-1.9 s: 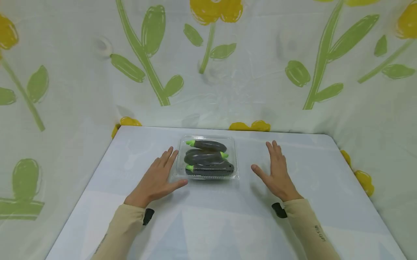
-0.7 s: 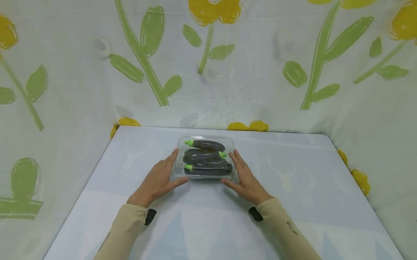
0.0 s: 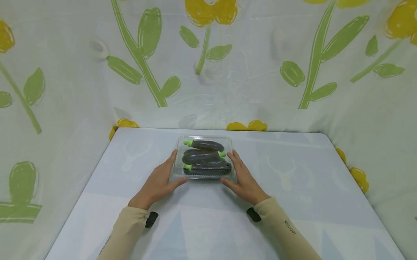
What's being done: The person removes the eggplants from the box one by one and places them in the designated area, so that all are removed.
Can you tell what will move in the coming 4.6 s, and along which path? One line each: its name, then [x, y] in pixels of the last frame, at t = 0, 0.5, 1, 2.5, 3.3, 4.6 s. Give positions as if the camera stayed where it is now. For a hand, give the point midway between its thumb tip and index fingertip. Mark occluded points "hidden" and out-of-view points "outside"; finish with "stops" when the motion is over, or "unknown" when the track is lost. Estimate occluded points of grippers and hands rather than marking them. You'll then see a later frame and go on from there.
clear plastic clamshell box lid: [204, 156] [205, 151] [205, 148] [205, 142] [206, 122] [209, 107]
left hand: [180, 164] [180, 161] [179, 158] [174, 149] [175, 129] [181, 120]
right hand: [223, 166] [221, 165] [220, 163] [231, 151] [235, 132] [233, 118]

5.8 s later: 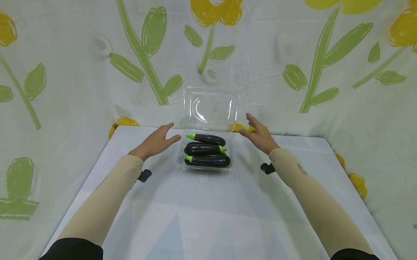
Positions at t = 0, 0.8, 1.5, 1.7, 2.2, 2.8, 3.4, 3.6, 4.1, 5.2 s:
slender dark purple eggplant: [208, 160] [208, 160] [207, 161] [208, 161] [207, 160] [208, 160] [208, 161] [208, 161] [209, 161] [231, 148]
right hand: [242, 122] [214, 149] [209, 159] [209, 162] [209, 161] [209, 161] [210, 162] [209, 162] [211, 161] [234, 150]

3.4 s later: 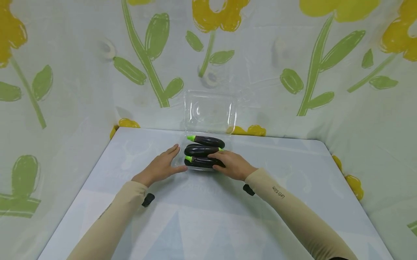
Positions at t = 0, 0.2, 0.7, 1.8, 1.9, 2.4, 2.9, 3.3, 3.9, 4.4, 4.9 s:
slender dark purple eggplant: [207, 161] [207, 161] [209, 161] [230, 148] [232, 147] [245, 145] [256, 145] [259, 146] [259, 149] stops
right hand: [209, 163] [209, 163] [211, 162] [233, 151] [235, 151] [247, 148] [258, 147] [263, 148] stops

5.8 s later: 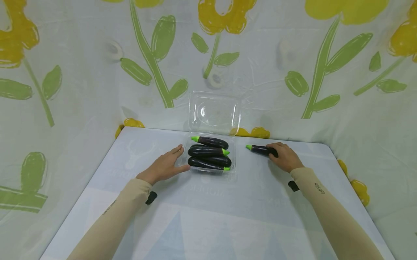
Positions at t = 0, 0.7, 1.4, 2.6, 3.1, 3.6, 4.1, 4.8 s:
right hand: [268, 151] [266, 147] [255, 139] [223, 140] [211, 145] [205, 147] [204, 147] [201, 149]

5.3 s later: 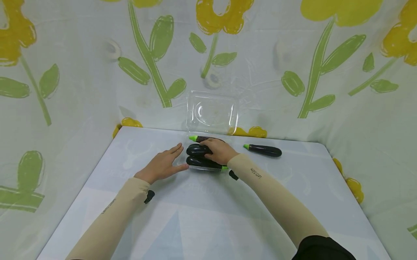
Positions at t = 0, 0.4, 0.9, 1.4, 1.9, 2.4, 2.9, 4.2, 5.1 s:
plump dark purple eggplant: [206, 150] [206, 150] [207, 150] [210, 145] [218, 141] [224, 142] [232, 142] [255, 148] [261, 152]
right hand: [200, 151] [201, 150] [202, 150] [207, 145] [216, 140] [222, 141] [230, 142] [255, 148] [260, 153]

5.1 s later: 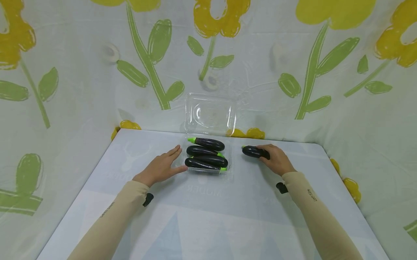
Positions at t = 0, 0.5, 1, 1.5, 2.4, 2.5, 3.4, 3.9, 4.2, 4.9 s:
right hand: [258, 154] [259, 155] [259, 156] [260, 156] [257, 149] [256, 148] [242, 137] [233, 130] [225, 131] [212, 127]

